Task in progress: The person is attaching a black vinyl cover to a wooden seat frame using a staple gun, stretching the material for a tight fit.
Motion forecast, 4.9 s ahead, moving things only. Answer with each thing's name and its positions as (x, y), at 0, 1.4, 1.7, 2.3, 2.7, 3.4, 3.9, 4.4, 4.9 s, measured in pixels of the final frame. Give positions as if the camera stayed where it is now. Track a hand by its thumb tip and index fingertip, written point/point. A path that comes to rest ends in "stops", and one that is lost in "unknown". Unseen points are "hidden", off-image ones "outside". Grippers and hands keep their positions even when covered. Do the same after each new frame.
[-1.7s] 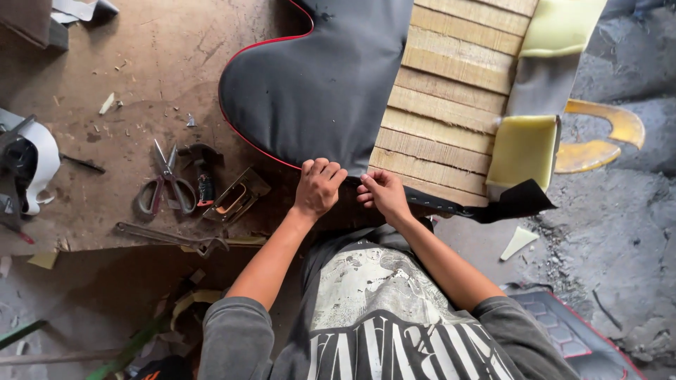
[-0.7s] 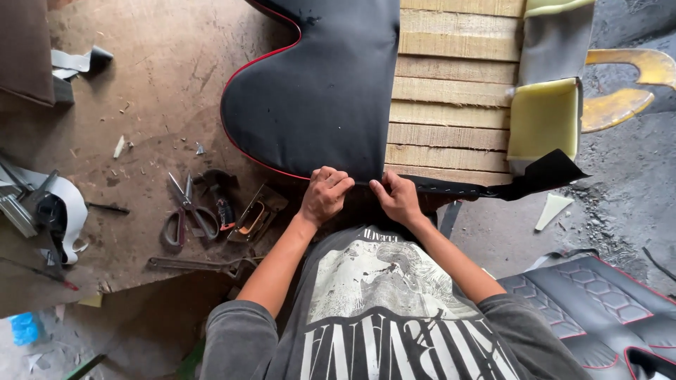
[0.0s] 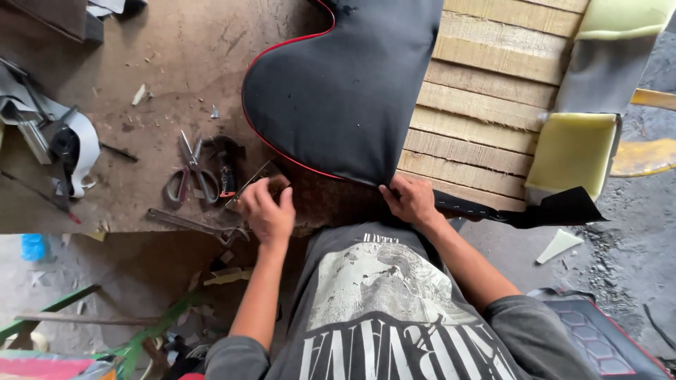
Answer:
wooden seat frame with black vinyl cover: (431, 79) (435, 79) (430, 86) (426, 82) (439, 67) (432, 55) (429, 63) (446, 37) (421, 27)
metal staple gun with orange grip: (264, 185) (357, 206) (368, 202) (374, 201) (310, 212) (255, 178) stops
left hand: (292, 190)/(275, 180) (367, 212)/(355, 218) (376, 206)/(363, 220) (375, 210)/(367, 221) (326, 215)/(316, 228) (255, 54)/(245, 46) outside outside (276, 165)/(287, 190)
right hand: (382, 188)/(395, 190) (385, 187)/(397, 192) (385, 187)/(397, 191) (388, 189)/(395, 189) (386, 182)/(394, 182) (499, 219)/(491, 232) unknown

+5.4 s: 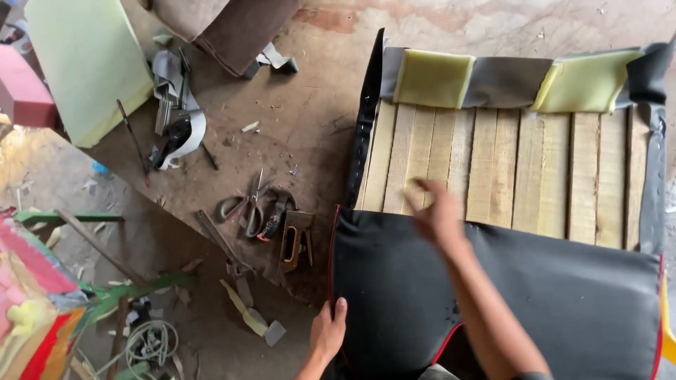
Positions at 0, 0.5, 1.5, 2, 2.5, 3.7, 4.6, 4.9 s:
wooden seat frame with black vinyl cover: (494, 227) (472, 232) (449, 237) (461, 244) (475, 254) (474, 259) (466, 249) (463, 238)
metal staple gun with orange grip: (296, 242) (296, 242) (296, 242) (301, 224) (319, 265) (335, 268) (307, 245) (297, 261)
left hand: (341, 297)/(340, 305) (336, 303)/(331, 298) (358, 244)/(357, 234) (322, 243)/(301, 232) (304, 289)/(308, 275) (334, 283)/(324, 277) (306, 263)/(299, 240) (341, 283)/(340, 276)
right hand: (403, 193)/(414, 181) (352, 252)/(365, 239) (378, 257)/(386, 265) (376, 254)/(385, 265) (378, 257)/(386, 268) (377, 258)/(383, 268) (361, 267)/(371, 260) (350, 259)/(357, 255)

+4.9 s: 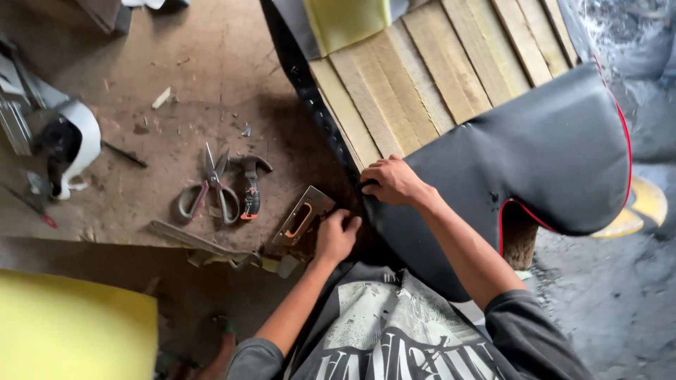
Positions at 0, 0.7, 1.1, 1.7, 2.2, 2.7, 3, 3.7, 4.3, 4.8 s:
left hand: (359, 219)/(351, 215) (379, 202)/(367, 203) (373, 202)/(370, 203) (374, 206)/(365, 210) (381, 224)/(372, 226) (387, 229)/(380, 227) (388, 220)/(377, 223) (378, 218)/(378, 226) (349, 217)/(338, 214) (330, 235)/(304, 206)
right hand: (361, 192)/(365, 185) (370, 193)/(370, 187) (369, 198)/(366, 186) (358, 192)/(359, 187) (362, 192)/(363, 187) (383, 206)/(379, 187) (368, 195)/(367, 188) (359, 195)/(363, 189) (362, 189)/(367, 183) (370, 217)/(383, 217)

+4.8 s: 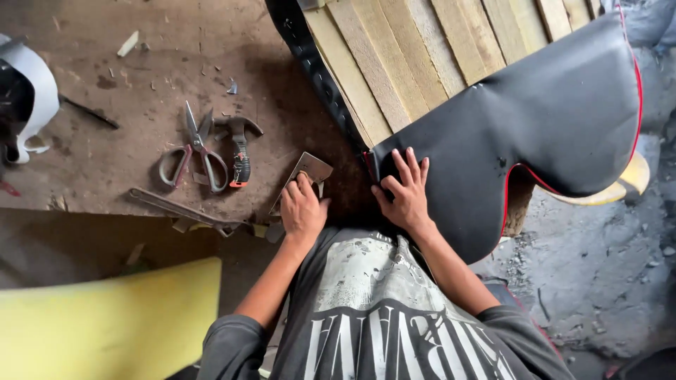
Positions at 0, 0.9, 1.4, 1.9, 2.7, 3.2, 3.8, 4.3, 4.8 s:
wooden seat frame with black vinyl cover: (473, 100) (484, 114) (483, 100) (478, 94) (476, 93) (476, 97) stops
metal staple gun with orange grip: (305, 179) (363, 194) (318, 188) (306, 200) stops
left hand: (328, 205)/(301, 175) (365, 205)/(349, 201) (330, 203)/(311, 193) (367, 162)/(363, 162) (368, 171)/(368, 175) (370, 169)/(363, 165) (374, 158)/(371, 156) (367, 156)/(360, 158) (364, 155)/(359, 160)
right hand: (372, 187)/(385, 187) (381, 181)/(389, 184) (378, 170)/(382, 143) (376, 174)/(387, 147) (384, 178)/(390, 153) (375, 183)/(375, 155) (374, 183)/(386, 147) (374, 180)/(382, 148) (374, 172)/(371, 148)

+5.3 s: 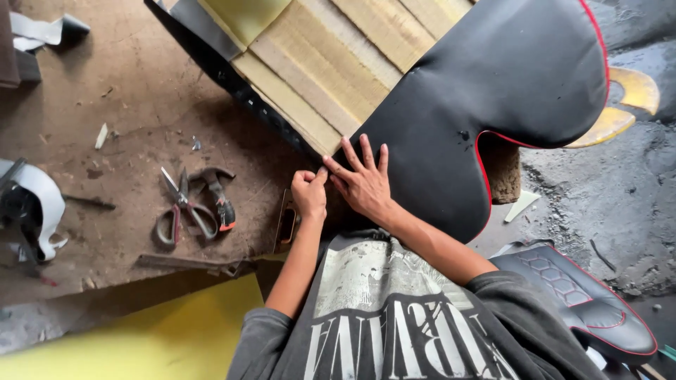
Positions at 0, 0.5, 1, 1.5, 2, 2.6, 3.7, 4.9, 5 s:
wooden seat frame with black vinyl cover: (410, 82) (408, 80) (409, 84) (406, 87) (407, 88) (404, 86) (408, 64) (375, 59) (375, 59)
metal staple gun with orange grip: (286, 223) (294, 211) (301, 196) (312, 183) (313, 191) (317, 199) (278, 213) (264, 205) (269, 214)
left hand: (322, 169)/(314, 178) (309, 231)/(287, 220) (304, 224)/(303, 204) (311, 196)/(305, 194) (313, 206)/(305, 203) (317, 216)/(308, 209) (297, 224)/(281, 216) (269, 206)/(259, 200) (279, 234)/(275, 218)
right hand: (331, 179)/(323, 159) (330, 178)/(321, 157) (330, 179)/(320, 159) (331, 181)/(321, 159) (329, 186)/(321, 159) (334, 200)/(323, 159) (478, 160)/(510, 144) (434, 172)/(437, 166) (437, 150)/(442, 140)

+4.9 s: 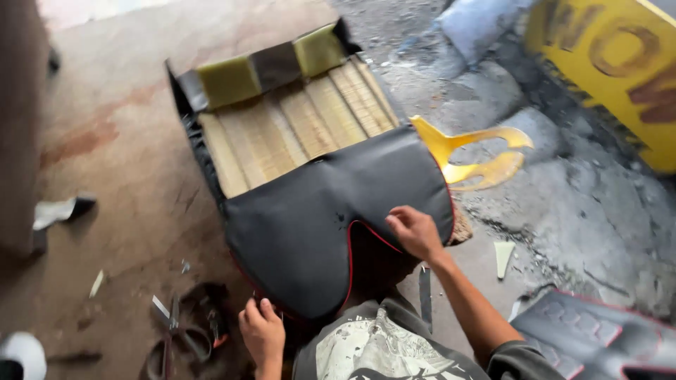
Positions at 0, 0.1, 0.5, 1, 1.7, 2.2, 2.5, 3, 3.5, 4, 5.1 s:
wooden seat frame with black vinyl cover: (319, 164) (319, 164) (319, 164) (325, 153) (334, 156) (335, 156) (334, 155) (334, 155) (335, 161) (330, 159) (324, 162)
metal staple gun with orange grip: (259, 302) (266, 313) (271, 325) (256, 311) (233, 217) (250, 203) (263, 193) (277, 188) (287, 188) (298, 176) (265, 312)
left hand: (264, 302)/(254, 301) (279, 333)/(272, 318) (287, 347)/(270, 335) (272, 313)/(273, 318) (246, 213)/(237, 231) (265, 199)/(257, 215) (274, 193)/(267, 208) (291, 188)/(283, 200) (300, 191)/(288, 204) (310, 180)/(299, 192) (280, 302)/(275, 320)
right hand: (389, 220)/(390, 216) (383, 203)/(384, 195) (273, 186)/(270, 166) (266, 185)/(274, 181) (272, 183)/(273, 171) (276, 181)/(272, 172) (274, 171)/(268, 157) (286, 143)/(283, 141) (366, 143)/(373, 124) (364, 140)/(372, 124) (443, 164)/(438, 179)

